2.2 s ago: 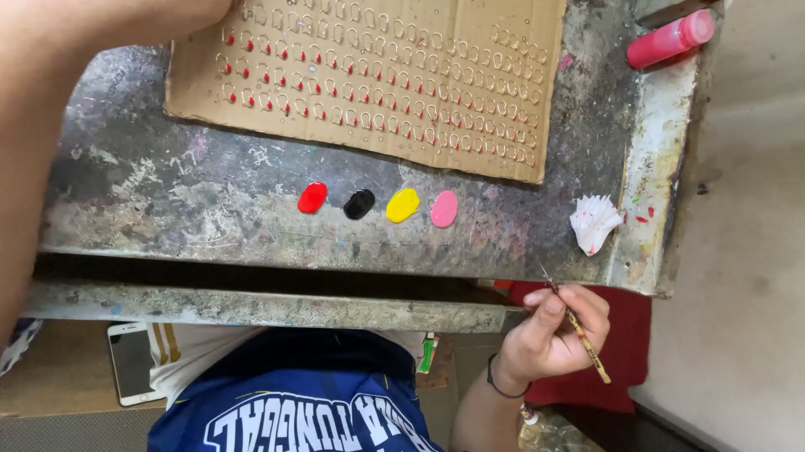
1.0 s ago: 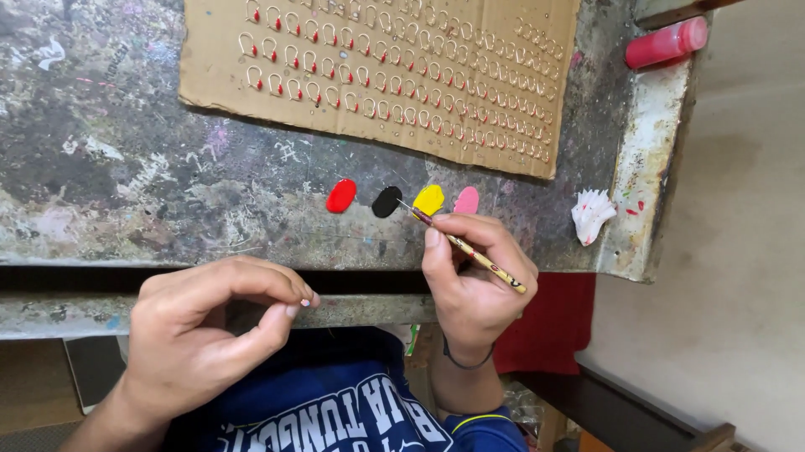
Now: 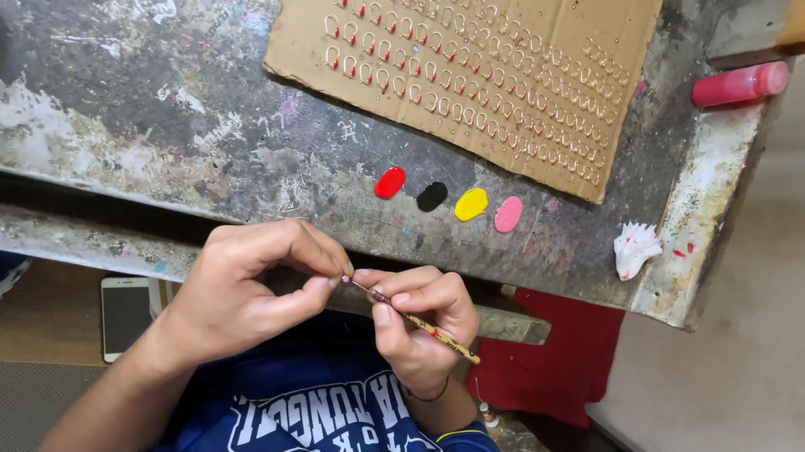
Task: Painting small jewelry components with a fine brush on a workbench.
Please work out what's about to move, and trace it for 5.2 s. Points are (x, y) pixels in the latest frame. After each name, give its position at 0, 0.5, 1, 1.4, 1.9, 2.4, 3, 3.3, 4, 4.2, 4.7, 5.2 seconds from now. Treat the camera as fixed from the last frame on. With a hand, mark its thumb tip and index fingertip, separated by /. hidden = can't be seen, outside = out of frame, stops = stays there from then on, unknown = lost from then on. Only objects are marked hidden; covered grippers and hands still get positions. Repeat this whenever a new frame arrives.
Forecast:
fine brush with yellow patterned handle: (416, 321) (414, 318) (415, 317) (415, 317) (416, 318) (415, 318) (412, 318) (413, 319) (624, 298) (654, 313) (460, 252) (470, 270)
right hand: (378, 302)/(402, 307) (377, 303)/(399, 305) (377, 302)/(400, 304) (376, 302)/(399, 304) (375, 302)/(399, 304) (375, 303)/(397, 304) (372, 303)/(394, 304) (375, 303)/(398, 304) (623, 272)/(630, 278) (635, 279)/(642, 287) (439, 227)/(445, 226) (449, 254)/(463, 256)

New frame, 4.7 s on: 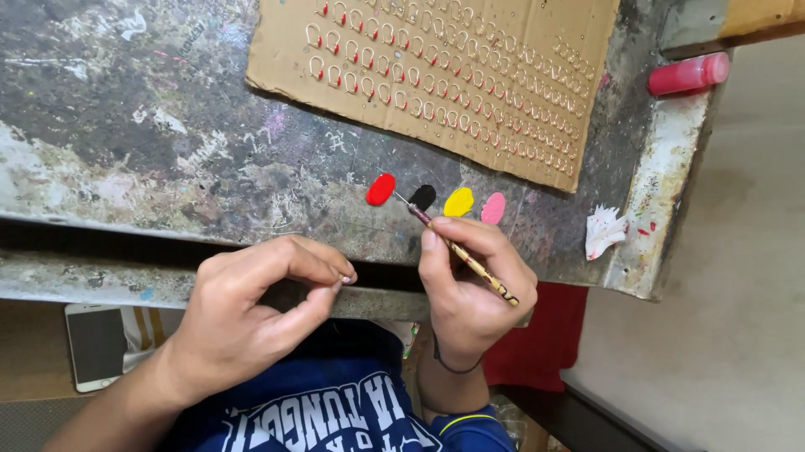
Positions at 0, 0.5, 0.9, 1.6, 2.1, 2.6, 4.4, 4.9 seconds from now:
fine brush with yellow patterned handle: (458, 250) (469, 267) (422, 316) (421, 313) (418, 313) (416, 313) (512, 331) (512, 333)
right hand: (435, 227)/(441, 226) (448, 253)/(461, 254) (389, 299)/(411, 304) (381, 297)/(403, 300) (380, 299)/(401, 300) (378, 299)/(398, 299) (476, 323)/(492, 318) (477, 327)/(491, 321)

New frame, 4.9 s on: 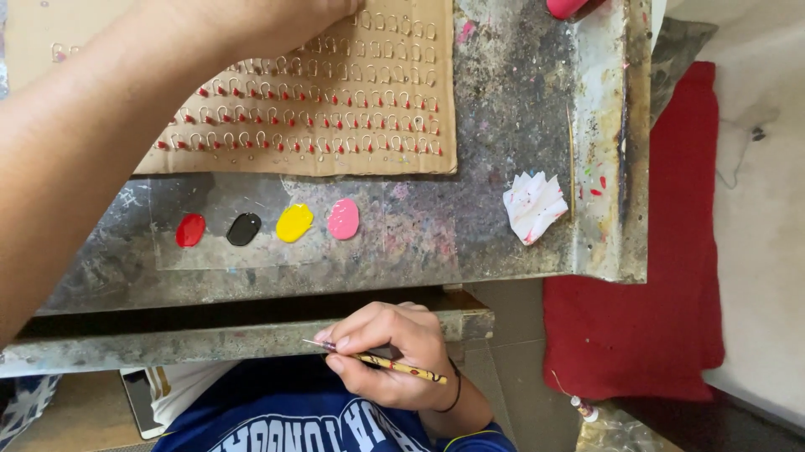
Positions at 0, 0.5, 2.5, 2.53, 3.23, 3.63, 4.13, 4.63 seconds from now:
fine brush with yellow patterned handle: (376, 360) (454, 351) (473, 339) (456, 343) (313, 279) (318, 276) (241, 381) (229, 374)
small earring with pink charm: hidden hidden hidden hidden (153, 360) (148, 351) (140, 346) (147, 351)
right hand: (325, 359)/(342, 350) (406, 306)/(426, 308) (448, 305)/(457, 296) (428, 305)/(439, 299) (292, 258)/(286, 256) (295, 257)/(297, 252) (232, 375)/(237, 366) (196, 363)/(204, 363)

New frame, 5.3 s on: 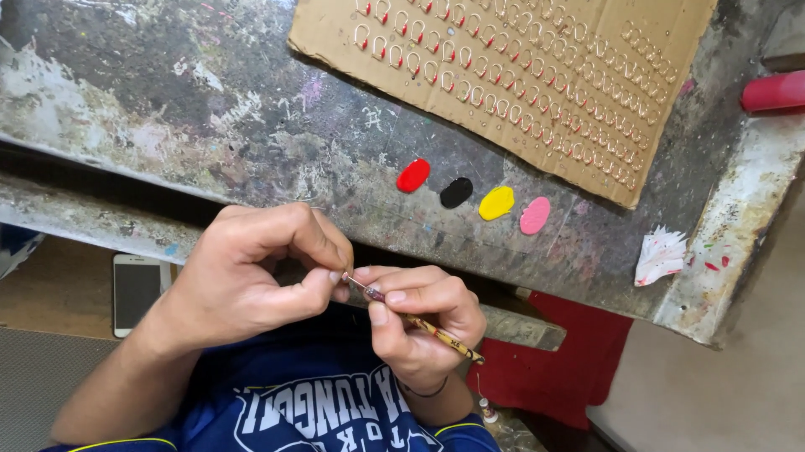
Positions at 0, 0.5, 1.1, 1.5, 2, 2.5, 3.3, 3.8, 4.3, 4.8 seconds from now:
fine brush with yellow patterned handle: (418, 321) (417, 321) (416, 321) (415, 321) (415, 320) (668, 331) (486, 270) (483, 244) (441, 319) (427, 311)
small earring with pink charm: (345, 276) (345, 276) (344, 276) (344, 276) (342, 275) (345, 265) (354, 257) (353, 254) (357, 257) (360, 258)
left hand: (335, 271)/(326, 277) (335, 270)/(326, 277) (335, 270)/(323, 276) (336, 271)/(324, 278) (335, 270)/(323, 276) (337, 266)/(327, 269) (344, 256)/(333, 264) (342, 253)/(336, 262) (343, 254)/(342, 262) (349, 257)/(343, 264)
right hand: (375, 303)/(396, 303) (375, 303)/(397, 303) (373, 303)/(394, 303) (372, 302)/(392, 303) (372, 303)/(392, 302) (663, 278)/(665, 294) (467, 244)/(475, 244) (460, 219)/(466, 215) (416, 298)/(425, 296) (389, 291)/(412, 297)

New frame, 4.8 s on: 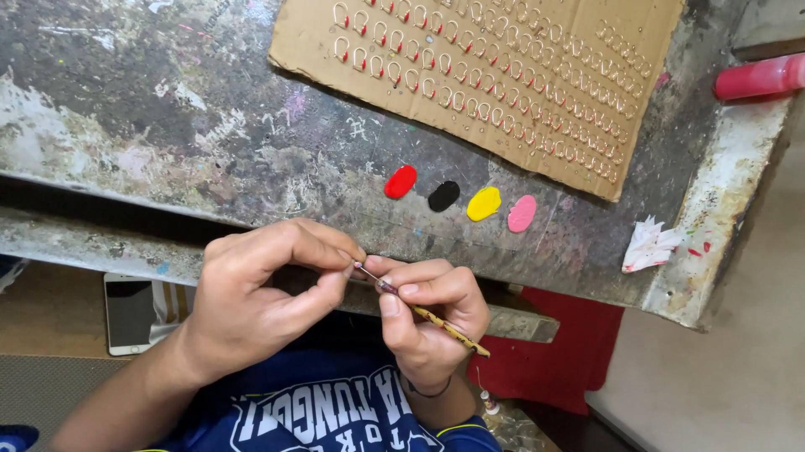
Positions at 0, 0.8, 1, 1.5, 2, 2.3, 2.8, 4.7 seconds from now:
fine brush with yellow patterned handle: (425, 313) (423, 312) (423, 311) (422, 311) (421, 313) (421, 312) (423, 314) (629, 340)
right hand: (386, 295)/(410, 299) (384, 293)/(406, 297) (385, 293)/(408, 297) (383, 294)/(406, 297) (384, 292)/(405, 299) (383, 294)/(404, 299) (389, 296)/(410, 300) (617, 312)/(619, 315)

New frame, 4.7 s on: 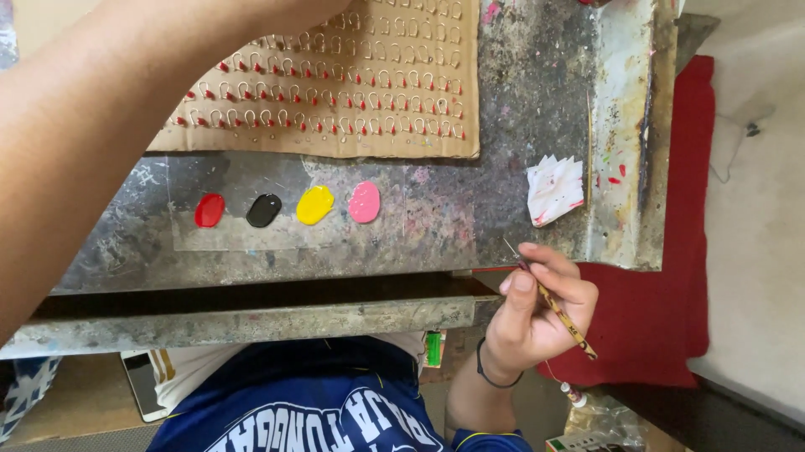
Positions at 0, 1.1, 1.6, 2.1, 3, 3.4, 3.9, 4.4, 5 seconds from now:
fine brush with yellow patterned handle: (552, 303) (554, 311) (511, 318) (364, 247) (378, 244) (287, 351) (265, 352) stops
right hand: (528, 275)/(540, 277) (531, 285)/(544, 287) (478, 293)/(486, 287) (336, 225)/(330, 225) (351, 227)/(357, 220) (254, 340)/(267, 337) (227, 344)/(240, 343) stops

